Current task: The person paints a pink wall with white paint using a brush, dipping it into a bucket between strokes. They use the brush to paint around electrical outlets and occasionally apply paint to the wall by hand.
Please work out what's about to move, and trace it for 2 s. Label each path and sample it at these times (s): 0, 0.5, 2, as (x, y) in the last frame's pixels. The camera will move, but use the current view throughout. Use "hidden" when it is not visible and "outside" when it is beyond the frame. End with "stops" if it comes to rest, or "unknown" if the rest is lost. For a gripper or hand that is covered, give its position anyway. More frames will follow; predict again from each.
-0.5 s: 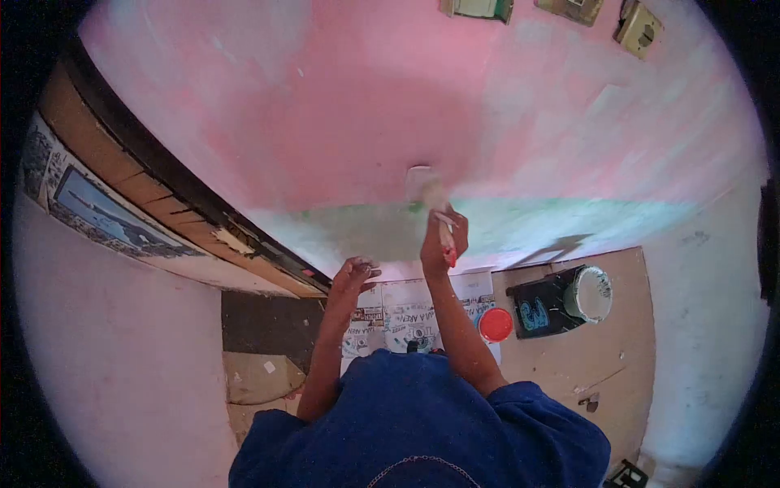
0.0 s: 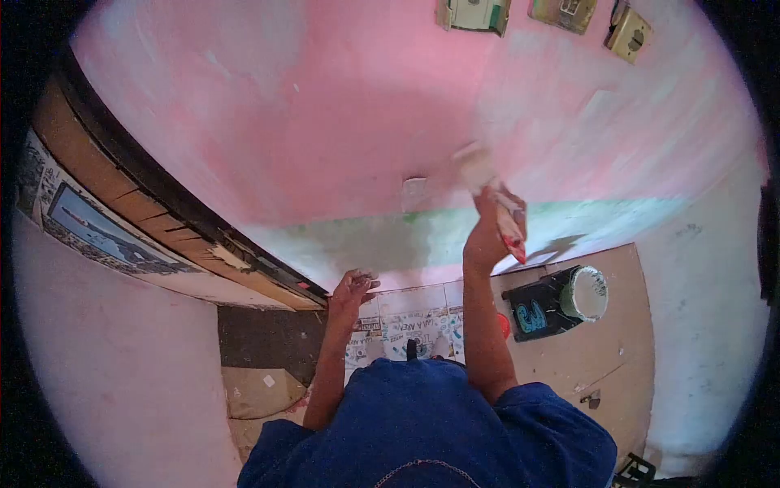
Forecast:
paintbrush with red-tipped handle: (494, 201) (488, 200) (479, 190)

